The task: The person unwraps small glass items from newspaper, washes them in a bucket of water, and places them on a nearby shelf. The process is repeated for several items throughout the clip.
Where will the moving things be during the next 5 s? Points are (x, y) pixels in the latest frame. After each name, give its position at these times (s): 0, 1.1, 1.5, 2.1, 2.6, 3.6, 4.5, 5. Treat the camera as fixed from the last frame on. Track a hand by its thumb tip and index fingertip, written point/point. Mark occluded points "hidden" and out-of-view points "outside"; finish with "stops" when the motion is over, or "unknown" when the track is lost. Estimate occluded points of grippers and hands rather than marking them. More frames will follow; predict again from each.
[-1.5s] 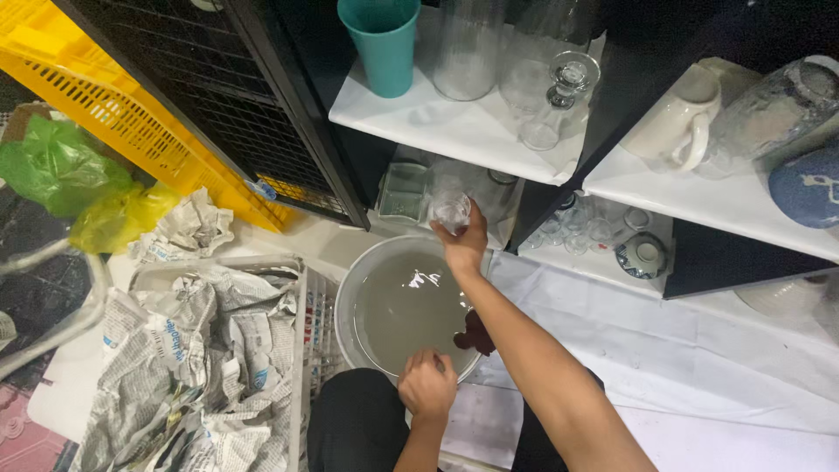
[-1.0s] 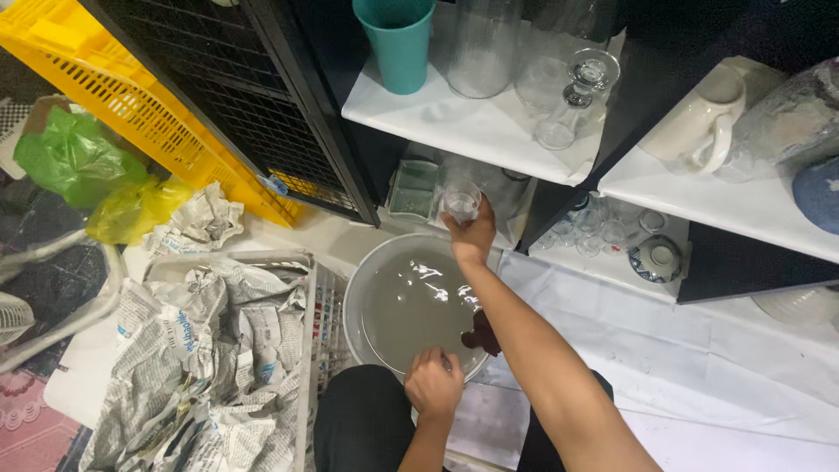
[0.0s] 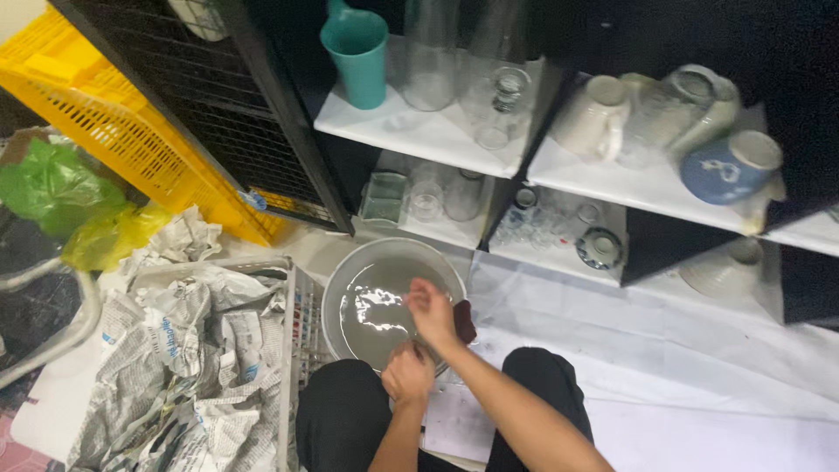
small clear glass: hidden (416, 342) (409, 351) (420, 347) (438, 264) (418, 205) (416, 184) (422, 192)
left hand: (420, 344)/(414, 350) (409, 357)/(409, 341) (401, 355)/(398, 332) (410, 354)/(405, 327) (421, 346)/(414, 348) (418, 349)/(416, 357) (418, 350)/(417, 356) (417, 344)/(414, 348)
right hand: (410, 300)/(415, 284) (426, 355)/(418, 340) (418, 357)/(418, 351) (432, 343)/(428, 335) (423, 266)/(436, 248) (403, 215)/(432, 189) (406, 214)/(410, 174) (426, 276)/(426, 274)

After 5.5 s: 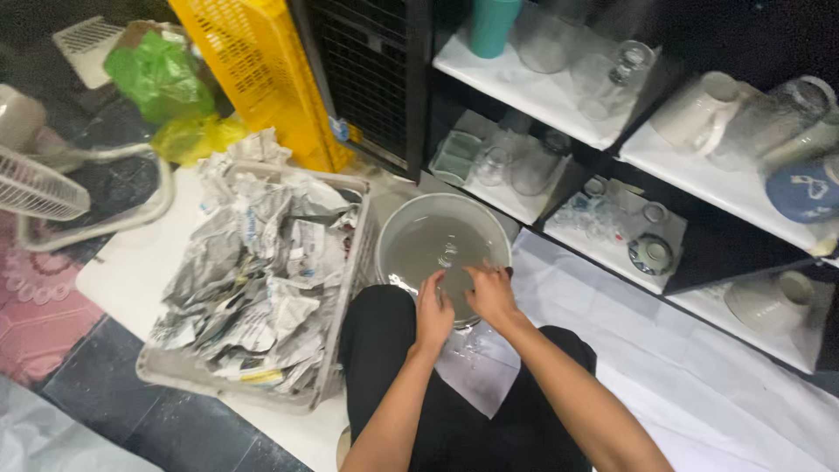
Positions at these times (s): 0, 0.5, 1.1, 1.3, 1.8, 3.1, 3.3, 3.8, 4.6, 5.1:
left hand: (444, 297)/(441, 273) (334, 291)/(330, 275) (275, 323)/(259, 297) (304, 315)/(305, 288) (306, 325)/(294, 332) (292, 335)/(263, 288) (295, 333)/(261, 287) (295, 335)/(270, 292) (299, 334)/(285, 299) (298, 331)/(274, 293)
right hand: (467, 290)/(464, 262) (375, 271)/(373, 252) (313, 308)/(303, 296) (320, 320)/(309, 311) (319, 252)/(336, 220) (322, 313)/(319, 302) (324, 327)/(323, 311) (325, 319)/(327, 311) (344, 326)/(331, 316) (329, 324)/(315, 296)

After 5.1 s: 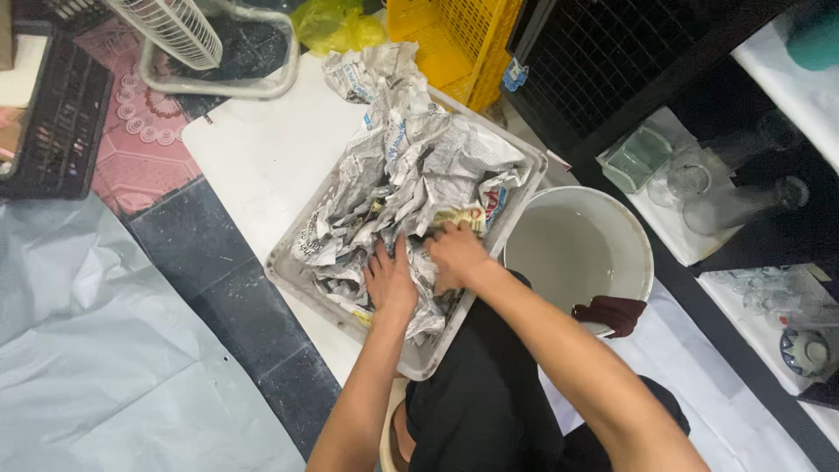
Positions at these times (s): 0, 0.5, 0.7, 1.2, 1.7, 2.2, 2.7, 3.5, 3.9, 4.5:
newspaper-wrapped small item: (423, 269) (430, 262) (426, 267) (430, 261) (413, 240) (405, 222) (435, 242) (437, 274) (464, 271) (479, 255)
crumpled newspaper wrapping sheet: hidden hidden hidden hidden hidden hidden hidden (418, 280) (408, 281) (383, 297)
left hand: (405, 280)/(398, 233) (405, 284)/(409, 233) (423, 268)/(429, 223) (434, 289)/(426, 234) (436, 252)/(395, 216) (431, 230)/(384, 207) (434, 252)/(419, 224) (426, 272)/(404, 245) (397, 265)/(421, 253) (385, 270)/(424, 258)
right hand: (445, 289)/(437, 253) (452, 290)/(440, 227) (446, 293)/(429, 236) (453, 282)/(445, 214) (467, 288)/(453, 268) (443, 259)/(444, 222) (462, 271)/(471, 244) (469, 284)/(465, 263) (474, 276)/(483, 247) (496, 241)/(505, 220)

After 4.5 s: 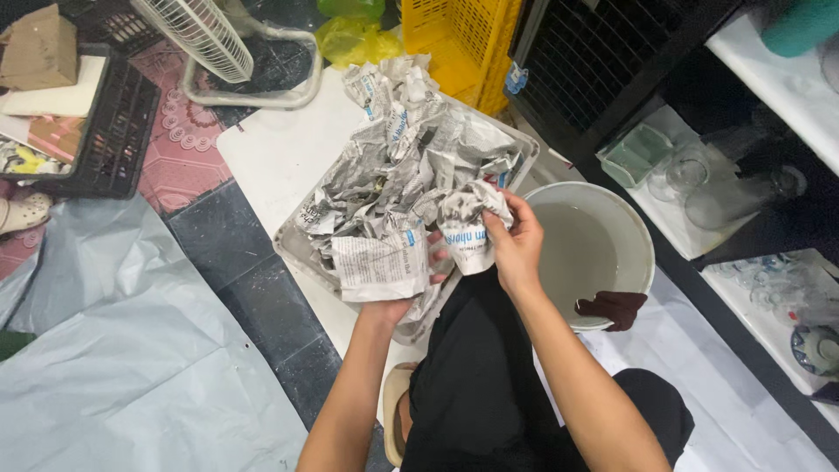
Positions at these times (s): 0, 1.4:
newspaper-wrapped small item: (469, 226) (588, 348)
left hand: (383, 239)/(420, 229) (586, 340)/(584, 318)
right hand: (485, 212)/(494, 193) (598, 350)/(616, 331)

